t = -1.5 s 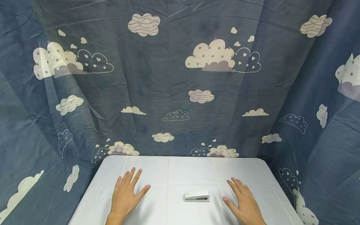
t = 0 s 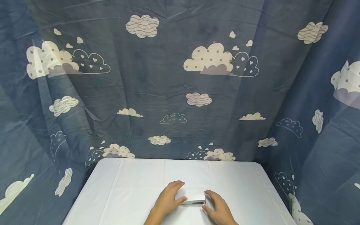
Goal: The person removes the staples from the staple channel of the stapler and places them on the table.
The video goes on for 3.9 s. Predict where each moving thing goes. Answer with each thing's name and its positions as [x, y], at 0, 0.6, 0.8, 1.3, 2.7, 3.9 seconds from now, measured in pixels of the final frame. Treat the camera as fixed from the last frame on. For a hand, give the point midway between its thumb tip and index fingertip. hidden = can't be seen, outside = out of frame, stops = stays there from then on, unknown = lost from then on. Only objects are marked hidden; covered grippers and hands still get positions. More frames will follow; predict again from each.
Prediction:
white stapler: [194, 199] [197, 200] [198, 200] [199, 200] [192, 199] [185, 200]
left hand: [190, 189] [200, 196] [201, 196] [202, 195] [191, 191] [176, 196]

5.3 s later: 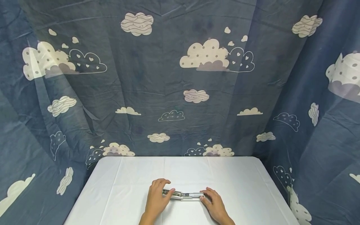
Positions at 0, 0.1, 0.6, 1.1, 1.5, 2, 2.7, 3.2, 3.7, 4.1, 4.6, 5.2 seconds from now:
silver strip of staples: [192, 194] [192, 194] [192, 194] [192, 194] [192, 194] [193, 194] [193, 194] [192, 193] [187, 192] [181, 191] [169, 188] [156, 188]
left hand: [178, 185] [182, 186] [194, 194] [194, 195] [195, 195] [197, 193] [196, 193] [194, 192] [190, 191] [185, 190] [172, 188] [158, 187]

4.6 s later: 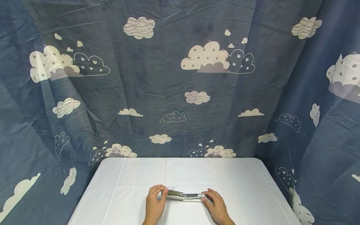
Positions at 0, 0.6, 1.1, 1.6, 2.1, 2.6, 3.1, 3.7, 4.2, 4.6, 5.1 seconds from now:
silver strip of staples: [170, 188] [158, 188] [153, 191] [154, 192] [154, 194] stops
left hand: [174, 188] [160, 187] [156, 191] [156, 190] [157, 193] [157, 194] [156, 194] [155, 194] [156, 190] [160, 184] [174, 184]

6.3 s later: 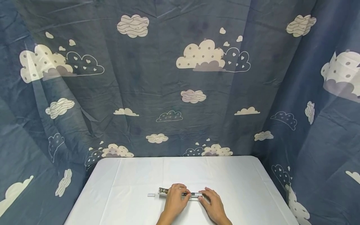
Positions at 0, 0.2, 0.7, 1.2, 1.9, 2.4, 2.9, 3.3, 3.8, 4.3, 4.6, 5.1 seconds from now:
silver strip of staples: [198, 194] [198, 194] [198, 194] [198, 195] [198, 195] [198, 195] [199, 195] [199, 195] [198, 195] [195, 193] [190, 189] [182, 188]
left hand: [196, 192] [197, 193] [198, 194] [199, 194] [200, 193] [200, 193] [201, 193] [201, 193] [201, 193] [198, 191] [193, 188] [185, 187]

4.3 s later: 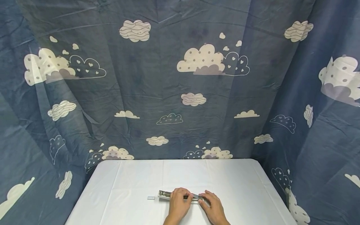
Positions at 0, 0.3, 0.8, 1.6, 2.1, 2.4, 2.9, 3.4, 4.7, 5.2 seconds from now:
silver strip of staples: [195, 196] [190, 192] [182, 191] [162, 184] [152, 184] [146, 185] [143, 189] [142, 194] stops
left hand: [198, 194] [193, 190] [185, 189] [165, 182] [154, 183] [149, 184] [145, 188] [144, 192] [145, 196] [145, 196]

